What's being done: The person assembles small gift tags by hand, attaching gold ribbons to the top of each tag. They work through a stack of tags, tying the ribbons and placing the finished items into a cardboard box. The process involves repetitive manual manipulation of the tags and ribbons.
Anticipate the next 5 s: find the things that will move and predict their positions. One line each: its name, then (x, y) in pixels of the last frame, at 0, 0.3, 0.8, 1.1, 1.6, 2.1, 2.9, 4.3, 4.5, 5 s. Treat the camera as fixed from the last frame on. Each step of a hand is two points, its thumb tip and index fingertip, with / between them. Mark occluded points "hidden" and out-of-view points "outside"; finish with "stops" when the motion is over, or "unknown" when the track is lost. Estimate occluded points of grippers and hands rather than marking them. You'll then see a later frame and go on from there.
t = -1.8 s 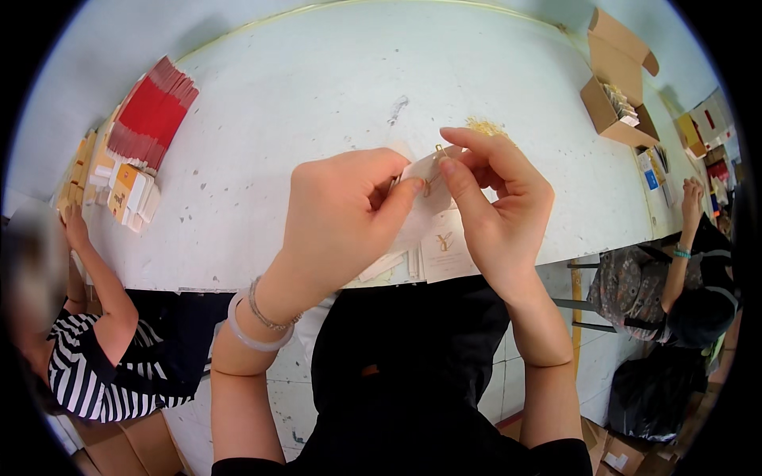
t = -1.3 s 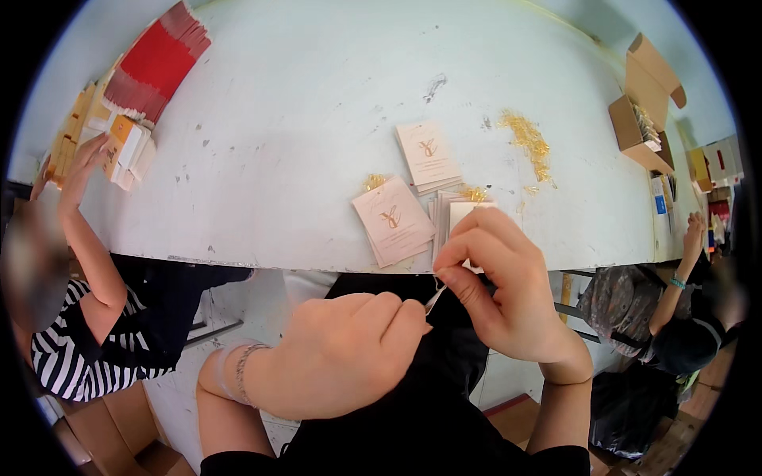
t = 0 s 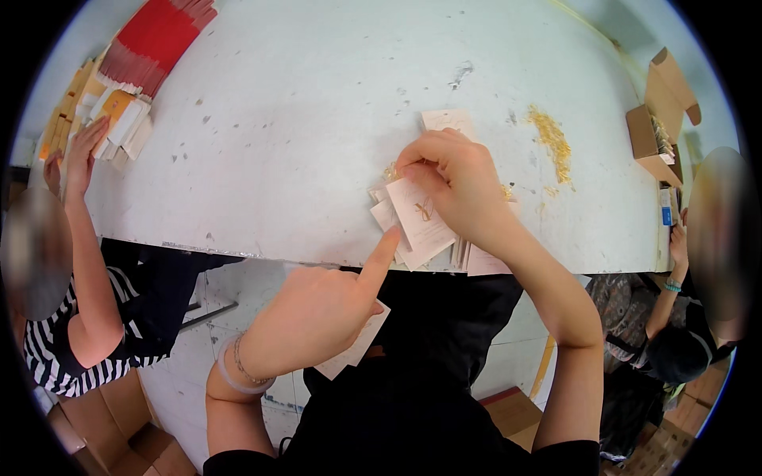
cream gift tag with gold logo: (421, 219) (427, 222) (447, 209) stops
cream gift tag with gold logo: (355, 343) (354, 346) (377, 326) (416, 323) (474, 311) (481, 305) (486, 297) (490, 304) (486, 304) (465, 316)
cream gift tag with gold logo: hidden hidden hidden hidden hidden (436, 341) (448, 340) (448, 343) (438, 341) (421, 350)
small gold safety pin: hidden hidden hidden (547, 187) (536, 205) (500, 251) (502, 243) (494, 269) stops
left hand: (371, 309)/(387, 233) (378, 310)/(386, 233) (380, 296)/(372, 286) (396, 289)/(392, 282) (480, 270)/(492, 251) (478, 261)/(490, 254) (489, 251)/(486, 242) (490, 275)/(490, 237) (475, 270)/(480, 236) (449, 285)/(471, 263)
right hand: (411, 167)/(406, 167) (416, 170)/(412, 171) (490, 130)/(484, 115) (552, 193)/(554, 187) (540, 208)/(541, 206) (510, 254)/(507, 255) (512, 245)/(513, 239) (512, 271)/(521, 261) (503, 263)/(517, 256) (501, 257)/(501, 260)

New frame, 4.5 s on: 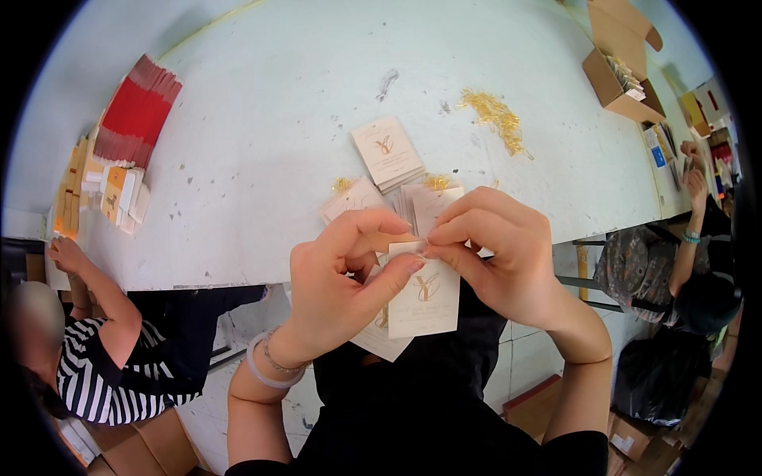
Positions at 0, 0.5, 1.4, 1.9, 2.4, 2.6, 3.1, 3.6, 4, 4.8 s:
cream gift tag with gold logo: (424, 290) (408, 305) (374, 235) (369, 225) (354, 204) stops
cream gift tag with gold logo: (381, 331) (369, 341) (338, 312) (343, 324) (338, 288) (354, 274) (360, 230) (365, 229) (362, 229) (373, 224)
small gold safety pin: hidden hidden hidden hidden hidden hidden (395, 224) (411, 220) (401, 223) (414, 214)
left hand: (408, 260)/(401, 227) (389, 278)/(401, 254) (349, 261)/(342, 219) (367, 277)/(360, 225) (327, 221)/(307, 176) (354, 238)/(332, 184) (380, 233)/(382, 222) (389, 227)/(386, 222) (383, 230)/(381, 223) (394, 234)/(399, 214)
right hand: (436, 247)/(441, 237) (420, 242)/(431, 245) (352, 196)/(354, 192) (356, 181)/(360, 178) (357, 226)/(362, 220) (373, 233)/(381, 230) (402, 215)/(390, 214) (422, 213)/(414, 220) (413, 219)/(408, 220) (420, 198)/(421, 214)

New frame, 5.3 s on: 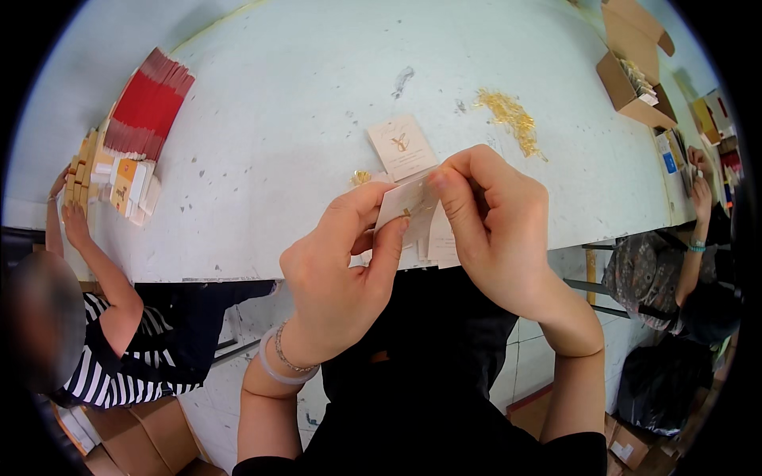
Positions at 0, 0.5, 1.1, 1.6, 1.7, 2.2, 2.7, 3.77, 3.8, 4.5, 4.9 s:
cream gift tag with gold logo: (408, 209) (405, 214) (370, 214) (380, 219) (378, 217) (371, 216) stops
cream gift tag with gold logo: (402, 146) (402, 146) hidden hidden hidden (401, 148) (401, 108) (412, 144) (412, 144) (416, 151) (414, 180)
small gold safety pin: (430, 180) (434, 174) (358, 172) (366, 176) hidden hidden hidden hidden hidden hidden hidden
small gold safety pin: hidden hidden hidden hidden hidden hidden (508, 155) (429, 178) (428, 178) (434, 170) (447, 145)
left hand: (396, 220)/(388, 190) (396, 224)/(395, 196) (363, 222)/(344, 185) (366, 228)/(350, 190) (368, 227)/(348, 190) (389, 152)/(372, 122) (386, 97)/(384, 70) (407, 178)/(411, 174) (408, 179)/(409, 175) (397, 179)/(418, 165) (405, 176)/(397, 150)
right hand: (437, 171)/(445, 183) (437, 160)/(447, 173) (365, 161)/(376, 156) (370, 165)/(379, 164) (381, 152)/(388, 151) (518, 191)/(519, 175) (515, 159)/(509, 154) (438, 167)/(442, 185) (437, 166)/(442, 185) (438, 164)/(439, 175) (465, 137)/(462, 147)

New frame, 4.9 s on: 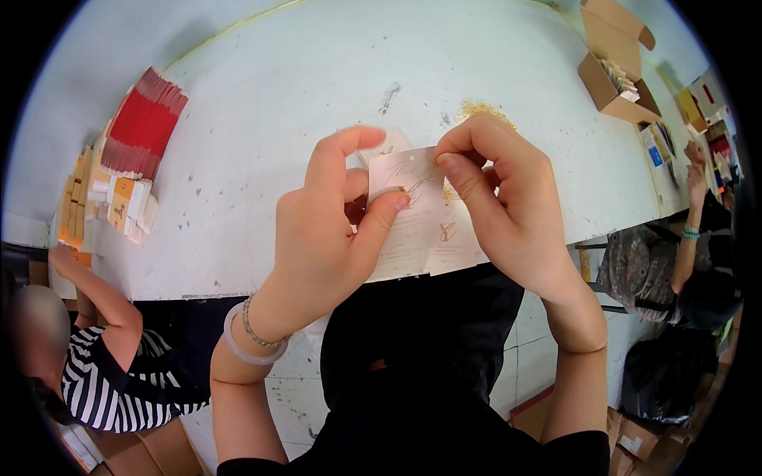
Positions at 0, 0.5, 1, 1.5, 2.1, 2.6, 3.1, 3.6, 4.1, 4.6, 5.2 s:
cream gift tag with gold logo: (405, 193) (412, 182) (410, 207) (369, 233) (368, 229) (357, 205) (357, 205) (357, 205) hidden hidden hidden
cream gift tag with gold logo: hidden hidden hidden (346, 325) (333, 327) (339, 317) (384, 300) (371, 309) (363, 317) (369, 304) (378, 303)
small gold safety pin: (433, 159) (431, 163) (421, 167) (360, 195) hidden hidden hidden hidden hidden hidden hidden
small gold safety pin: hidden hidden hidden hidden hidden hidden (428, 190) (407, 224) (391, 222) (402, 222) (400, 214)
left hand: (396, 190)/(388, 165) (398, 195)/(385, 200) (400, 229)/(386, 224) (375, 304)/(353, 227) (365, 304)/(365, 230) (351, 296)/(358, 258) (390, 240)/(392, 233) (388, 234)/(397, 240) (381, 227)/(392, 244) (378, 213)/(384, 222) (385, 214)/(385, 231)
right hand: (450, 151)/(448, 160) (445, 161)/(454, 170) (440, 150)/(443, 162) (368, 189)/(373, 192) (402, 151)/(399, 145) (494, 139)/(498, 138) (426, 178)/(417, 179) (414, 212)/(412, 212) (424, 236)/(406, 210) (421, 227)/(413, 214) (422, 223)/(407, 206)

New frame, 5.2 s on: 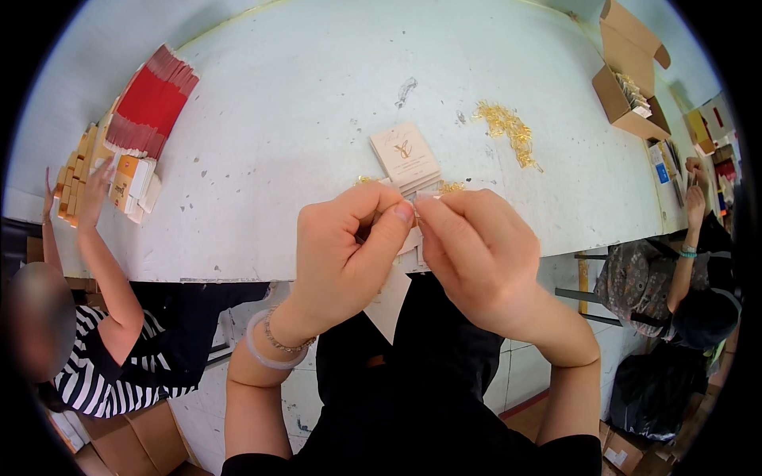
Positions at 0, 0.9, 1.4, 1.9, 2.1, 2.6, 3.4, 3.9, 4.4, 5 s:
cream gift tag with gold logo: (387, 299) (400, 256) (404, 220) (403, 210) (401, 211) (394, 210) (373, 226) (381, 222) (393, 221) (393, 221)
small gold safety pin: (416, 208) (402, 237) (433, 193) (425, 185) (423, 182) (426, 185) (374, 194) hidden hidden hidden
small gold safety pin: hidden hidden hidden hidden hidden hidden hidden hidden (503, 125) (442, 185)
left hand: (401, 207)/(399, 225) (383, 180)/(352, 143) (398, 226)/(390, 190) (394, 212)/(400, 191) (394, 214)/(398, 191) (375, 213)/(385, 185) (370, 236)/(358, 212) (366, 231)/(359, 193) (386, 198)/(380, 174) (422, 204)/(431, 186)
right hand: (437, 219)/(425, 201) (420, 248)/(416, 240) (445, 203)/(451, 197) (437, 195)/(437, 191) (433, 191)/(435, 190) (431, 190)/(418, 182) (387, 186)/(382, 185) (495, 108)/(498, 103) (502, 125)/(502, 128) (446, 190)/(447, 197)

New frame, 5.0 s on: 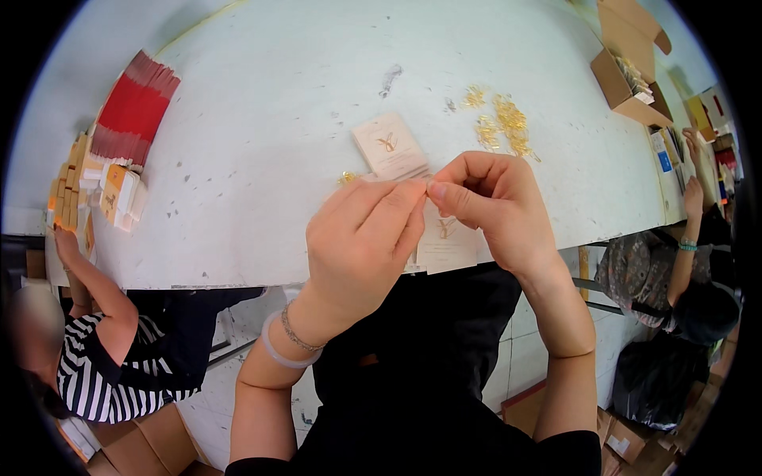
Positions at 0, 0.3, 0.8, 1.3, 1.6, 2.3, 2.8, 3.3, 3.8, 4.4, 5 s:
cream gift tag with gold logo: (388, 146) (388, 146) (388, 146) (388, 146) (383, 125) (414, 112) (419, 105) (362, 226) (368, 234) (377, 229) (377, 229)
small gold safety pin: (427, 182) (422, 182) (419, 181) (448, 160) (439, 138) (426, 84) (433, 82) (350, 170) hidden hidden hidden
left hand: (406, 203)/(414, 184) (406, 200)/(410, 189) (400, 198)/(401, 184) (370, 156)/(349, 125) (364, 117)/(353, 107) (393, 106)/(391, 94) (399, 108)/(399, 96) (341, 218)/(334, 192) (352, 230)/(349, 205) (385, 163)/(377, 141) (441, 121)/(437, 120)
right hand: (432, 188)/(433, 195) (428, 186)/(426, 196) (426, 176)/(426, 200) (451, 155)/(450, 167) (442, 140)/(442, 149) (441, 86)/(447, 82) (444, 82)/(450, 83) (357, 158)/(367, 155) (370, 180)/(374, 180) (492, 134)/(495, 132) (472, 124)/(477, 120)

